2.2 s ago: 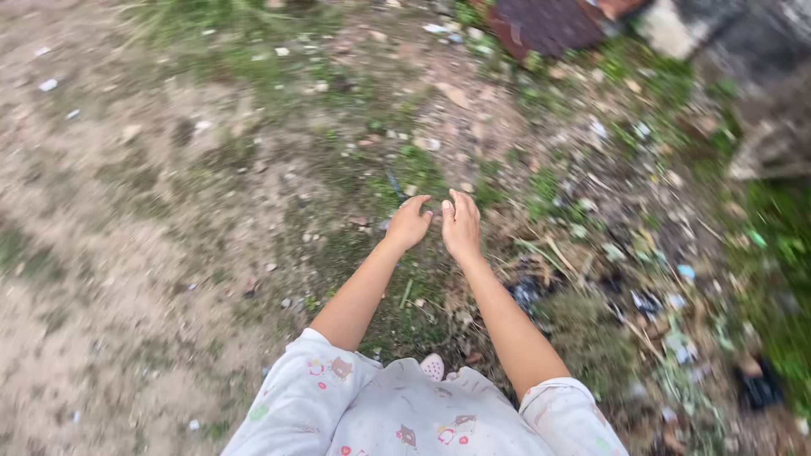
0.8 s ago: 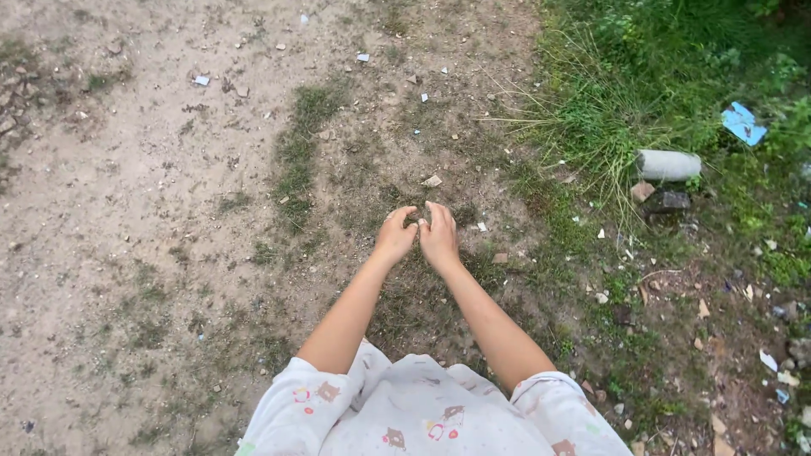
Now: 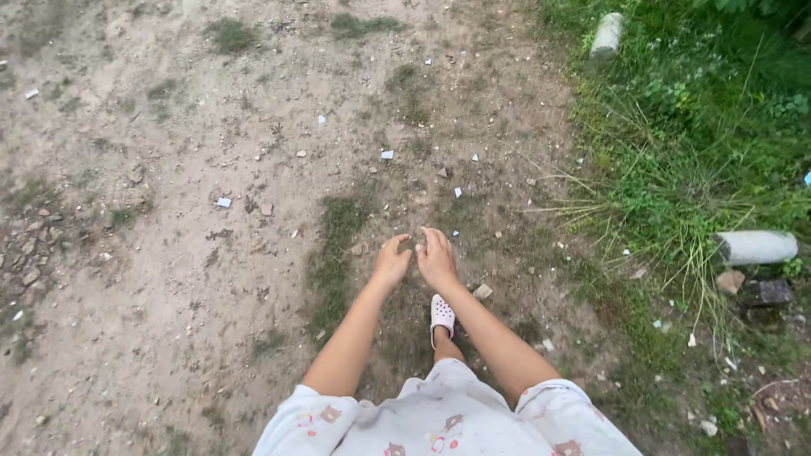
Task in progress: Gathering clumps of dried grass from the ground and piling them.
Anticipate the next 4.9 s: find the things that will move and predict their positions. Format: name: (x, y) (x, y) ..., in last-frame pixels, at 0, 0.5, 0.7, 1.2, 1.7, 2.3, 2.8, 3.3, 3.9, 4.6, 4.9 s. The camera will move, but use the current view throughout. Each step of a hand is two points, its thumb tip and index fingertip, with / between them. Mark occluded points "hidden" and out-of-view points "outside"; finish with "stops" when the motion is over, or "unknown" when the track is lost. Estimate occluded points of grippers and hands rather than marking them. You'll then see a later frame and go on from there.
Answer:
left hand: (409, 251)/(407, 235) (411, 132)/(408, 118) (403, 96)/(400, 86) (385, 20)/(387, 14) outside outside outside outside outside outside outside
right hand: (419, 245)/(423, 226) (420, 122)/(422, 103) (409, 95)/(410, 77) (394, 17)/(400, 1) outside outside outside outside outside outside outside

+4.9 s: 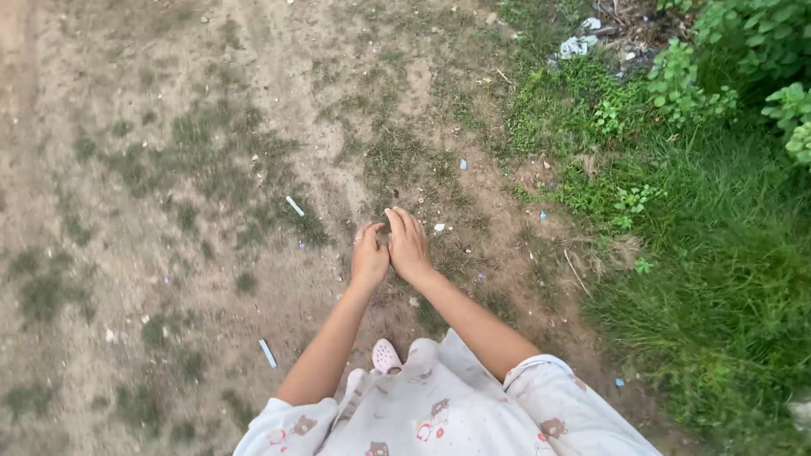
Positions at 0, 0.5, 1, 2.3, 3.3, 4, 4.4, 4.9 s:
left hand: (382, 241)/(381, 224) (379, 114)/(381, 98) (375, 17)/(377, 3) outside outside outside stops
right hand: (394, 235)/(390, 208) (390, 99)/(386, 79) outside outside outside outside outside outside

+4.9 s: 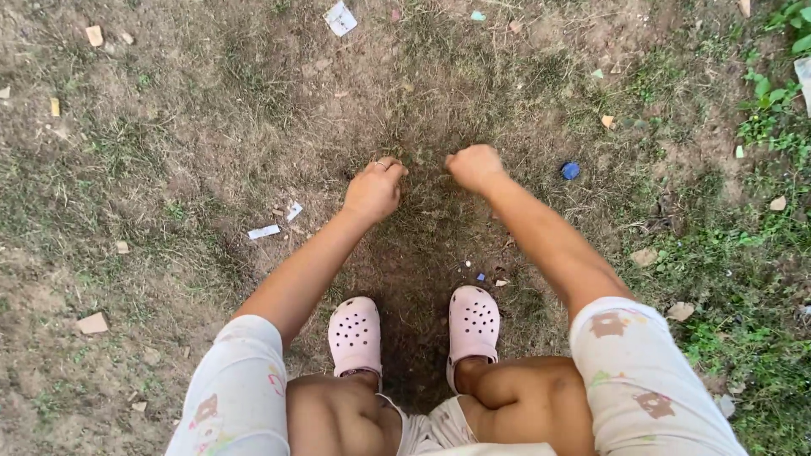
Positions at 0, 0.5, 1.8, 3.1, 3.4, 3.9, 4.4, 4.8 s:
clump of dried grass: hidden hidden hidden hidden (449, 163) (443, 198) (433, 208) (424, 216)
left hand: (393, 187)/(402, 172) (419, 206)/(431, 192) (433, 212)/(444, 202) (412, 213)/(423, 202) (412, 213)/(424, 202) (423, 219)/(434, 208) (409, 201)/(418, 192) (402, 198)/(411, 186)
right hand: (457, 163)/(456, 162) (460, 165)/(455, 141) (470, 177)/(470, 143) (461, 178)/(446, 150) (460, 165)/(451, 161) (458, 210)/(458, 204) (482, 171)/(494, 151) (444, 231)/(438, 224)

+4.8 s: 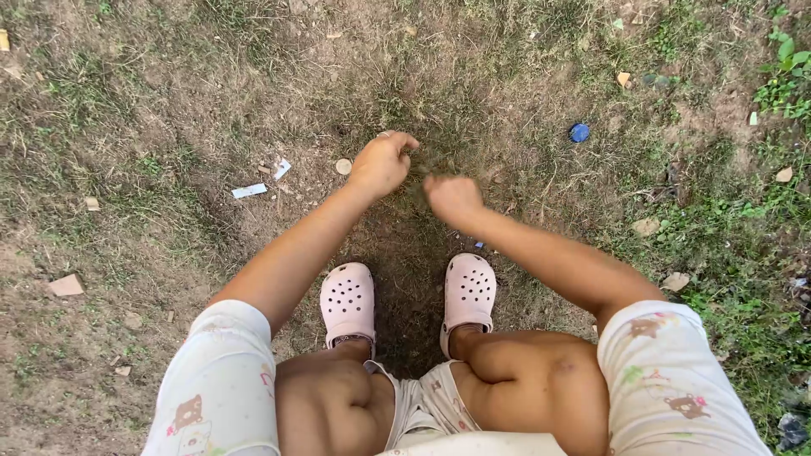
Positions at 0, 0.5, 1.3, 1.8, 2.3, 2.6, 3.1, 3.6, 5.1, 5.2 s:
clump of dried grass: (424, 180) (436, 166) (437, 167) (437, 168) (442, 148) (445, 136) (431, 190) (426, 198) (436, 187) (445, 192)
left hand: (403, 158)/(413, 146) (410, 174)/(418, 163) (402, 170)/(412, 158) (405, 163)/(413, 153) (407, 176)/(414, 166) (414, 175)/(420, 162) (413, 189)/(419, 177) (409, 181)/(414, 170) stops
right hand: (445, 196)/(438, 188) (434, 184)/(434, 159) (441, 163)/(423, 135) (453, 179)/(458, 180) (445, 145)/(434, 106) (452, 137)/(464, 138) (423, 227)/(419, 181) (443, 211)/(430, 212) (452, 194)/(452, 189) (464, 211)/(462, 200)

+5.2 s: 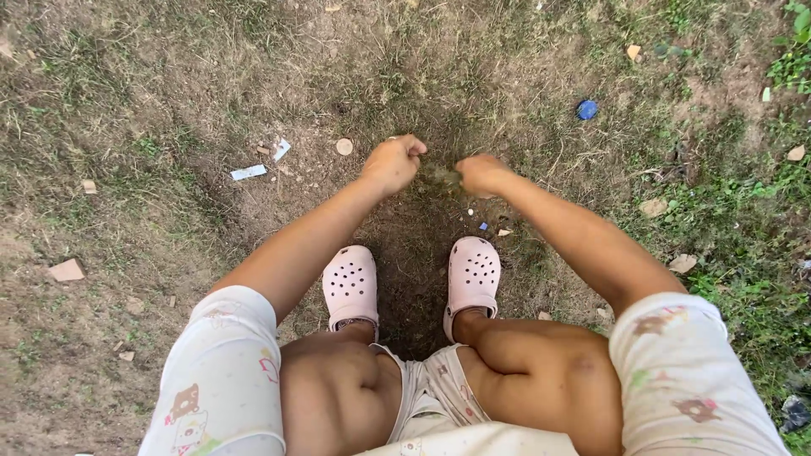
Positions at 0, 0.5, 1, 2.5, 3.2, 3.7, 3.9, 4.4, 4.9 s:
clump of dried grass: (449, 175) (452, 135) (465, 143) (401, 164) (384, 150) (403, 170) (403, 89) (361, 136) (344, 138)
left hand: (414, 162)/(422, 152) (416, 158)/(424, 148) (423, 153)/(432, 146) (368, 133)/(373, 122) (370, 140)/(374, 131) (374, 149)/(379, 144) (393, 117)/(384, 110) (343, 113)/(354, 105) (345, 118)/(347, 116)
right hand: (468, 194)/(465, 183) (448, 148)/(474, 133) (485, 151)/(484, 141) (420, 160)/(420, 158) (393, 165)/(381, 137) (421, 173)/(417, 169) (402, 98)/(405, 87) (364, 170)/(375, 106) (405, 173)/(412, 165)

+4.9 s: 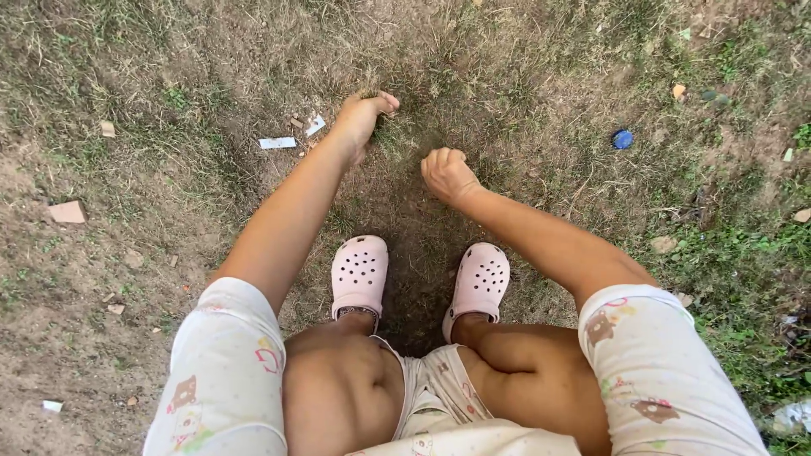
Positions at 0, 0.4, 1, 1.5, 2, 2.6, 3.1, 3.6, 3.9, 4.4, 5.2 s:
clump of dried grass: (384, 124) (386, 131) (382, 130) (395, 131) (406, 127) (409, 128) (412, 128) (416, 129) (417, 118) (420, 99) (410, 118)
left hand: (389, 104)/(391, 102) (389, 112)/(395, 110) (386, 114)/(393, 109) (400, 115)/(406, 106) (408, 116)/(415, 104) (412, 114)/(418, 102) (416, 113)/(421, 103) (418, 112)/(425, 102) (417, 97)/(423, 85) (416, 81)/(425, 68) (411, 100)/(419, 87)
right hand: (432, 169)/(440, 162) (417, 215)/(414, 208) (395, 210)/(404, 210) (433, 114)/(420, 74) (451, 107)/(451, 106) (444, 132)/(440, 127) (471, 103)/(474, 62) (458, 96)/(458, 92) (452, 85)/(447, 76) (453, 60)/(457, 31) (462, 120)/(458, 106)

